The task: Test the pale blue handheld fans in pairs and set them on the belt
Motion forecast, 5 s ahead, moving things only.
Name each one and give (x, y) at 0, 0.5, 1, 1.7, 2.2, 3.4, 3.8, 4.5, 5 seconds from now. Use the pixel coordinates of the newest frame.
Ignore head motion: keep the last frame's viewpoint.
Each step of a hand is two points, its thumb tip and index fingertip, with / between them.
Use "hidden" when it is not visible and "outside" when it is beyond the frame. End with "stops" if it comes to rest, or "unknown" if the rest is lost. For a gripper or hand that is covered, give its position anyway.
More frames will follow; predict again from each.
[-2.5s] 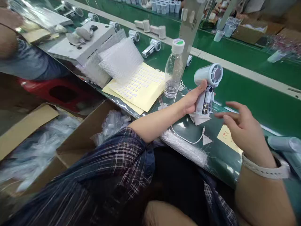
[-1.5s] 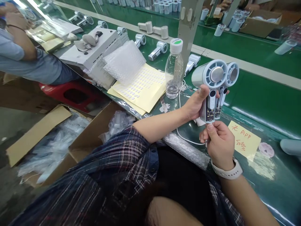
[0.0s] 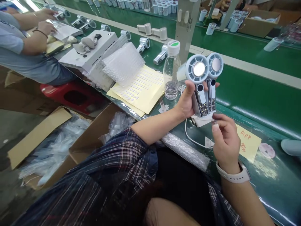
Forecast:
pale blue handheld fan: (197, 82) (226, 118) (228, 119) (224, 116) (209, 118) (221, 107) (216, 87) (222, 92) (222, 92)
pale blue handheld fan: (213, 77) (250, 101) (250, 104) (250, 106) (230, 116) (260, 111) (270, 110) (255, 115) (257, 114)
left hand: (189, 75)/(206, 93) (223, 134)/(222, 125) (229, 137)/(223, 124) (224, 127)/(218, 127) (225, 121)/(224, 116) (218, 123)/(215, 111) (214, 105)/(209, 95) (228, 104)/(220, 97) (229, 105)/(220, 99)
right hand: (213, 124)/(213, 125) (232, 121)/(247, 120) (228, 122)/(249, 122) (236, 121)/(251, 124) (233, 126)/(228, 123) (242, 127)/(249, 118) (244, 126)/(258, 116) (241, 124)/(250, 119) (245, 125)/(251, 119)

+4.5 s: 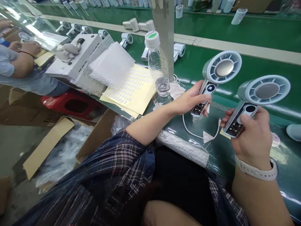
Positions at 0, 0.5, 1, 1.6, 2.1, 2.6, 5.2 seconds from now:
pale blue handheld fan: (214, 80) (214, 80) (217, 82) (220, 84) (224, 87) (227, 90) (199, 82)
pale blue handheld fan: (254, 102) (256, 100) (259, 101) (252, 104) (261, 104) (259, 102) hidden
left hand: (219, 94)/(214, 86) (221, 95)/(214, 88) (217, 108)/(213, 90) (225, 112)/(216, 93) (228, 115)/(215, 93) (223, 93)/(215, 94) (200, 86)/(191, 53)
right hand: (239, 114)/(249, 107) (243, 114)/(250, 107) (251, 112)/(252, 107) (261, 107)/(239, 109) (280, 109)/(243, 108) (260, 107)/(244, 103) unknown

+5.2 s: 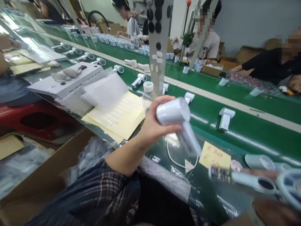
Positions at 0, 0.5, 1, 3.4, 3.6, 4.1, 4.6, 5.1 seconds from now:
pale blue handheld fan: (179, 121) (174, 129) (169, 139) (186, 121) (193, 127) (197, 130) (203, 132) (204, 135)
pale blue handheld fan: hidden hidden hidden (172, 121) (172, 121) (172, 121) (172, 121) (175, 128)

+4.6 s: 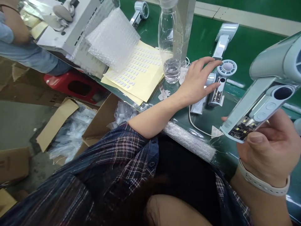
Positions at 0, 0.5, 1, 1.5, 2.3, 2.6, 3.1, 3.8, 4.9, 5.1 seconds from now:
pale blue handheld fan: (203, 94) (203, 91) (203, 90) (213, 67) (207, 78) (216, 62) (207, 57) (195, 56) (245, 61) (240, 64)
pale blue handheld fan: (222, 78) (222, 78) (222, 78) (222, 78) (235, 76) (239, 65) (229, 57) (219, 48) outside outside
left hand: (224, 85)/(222, 65) (211, 91)/(209, 69) (214, 93)/(214, 66) (226, 71)/(215, 38) (205, 57)/(221, 75) (207, 43)/(222, 68) (194, 40)/(216, 68) (183, 44)/(207, 76) (237, 84)/(234, 82) (239, 88)/(234, 77)
right hand: (243, 131)/(256, 99) (255, 137)/(251, 109) (247, 137)/(251, 113) (257, 123)/(283, 122) (218, 96)/(216, 83) (217, 111)/(225, 107) (201, 112)/(200, 114) (208, 110)/(205, 116) (254, 107)/(270, 95) (263, 104)/(261, 94)

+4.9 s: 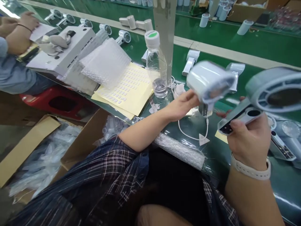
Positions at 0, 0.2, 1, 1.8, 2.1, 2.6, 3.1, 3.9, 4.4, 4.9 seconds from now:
pale blue handheld fan: (209, 87) (204, 87) (210, 91) (211, 90) (212, 88) (207, 92) (219, 93) (207, 87) (211, 87) (202, 85)
pale blue handheld fan: (263, 102) (251, 99) (245, 99) (238, 104) (235, 104) (231, 104) (243, 106) (239, 105) (240, 102) (240, 101)
left hand: (207, 101)/(209, 98) (210, 104)/(208, 94) (213, 121)/(208, 100) (216, 110)/(206, 100) (214, 109)/(206, 101) (213, 104)/(201, 94) (207, 97)/(202, 96) (203, 88)/(199, 92) stops
right hand: (224, 117)/(234, 107) (230, 115)/(229, 107) (225, 118)/(222, 111) (223, 116)/(219, 112) (221, 115)/(218, 113) (238, 107)/(221, 111) (252, 118)/(226, 108) (271, 116)/(225, 111) (234, 115)/(223, 103) (227, 120)/(226, 103)

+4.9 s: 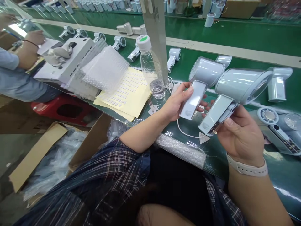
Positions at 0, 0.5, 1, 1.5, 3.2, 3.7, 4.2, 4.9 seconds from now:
pale blue handheld fan: (201, 83) (206, 94) (222, 92) (216, 112) (186, 106) outside hidden hidden
pale blue handheld fan: (233, 95) (239, 111) (251, 105) hidden (197, 149) hidden hidden (225, 127)
white wiping cloth: (175, 89) (175, 89) (175, 89) (175, 89) (175, 89) (175, 89) (180, 96) (204, 133)
left hand: (197, 85)/(195, 88) (202, 96)/(205, 97) (207, 110)/(211, 93) (206, 116)/(212, 99) (204, 122)/(191, 89) unknown
right hand: (224, 115)/(222, 99) (248, 112)/(227, 113) (266, 111)/(241, 105) unknown

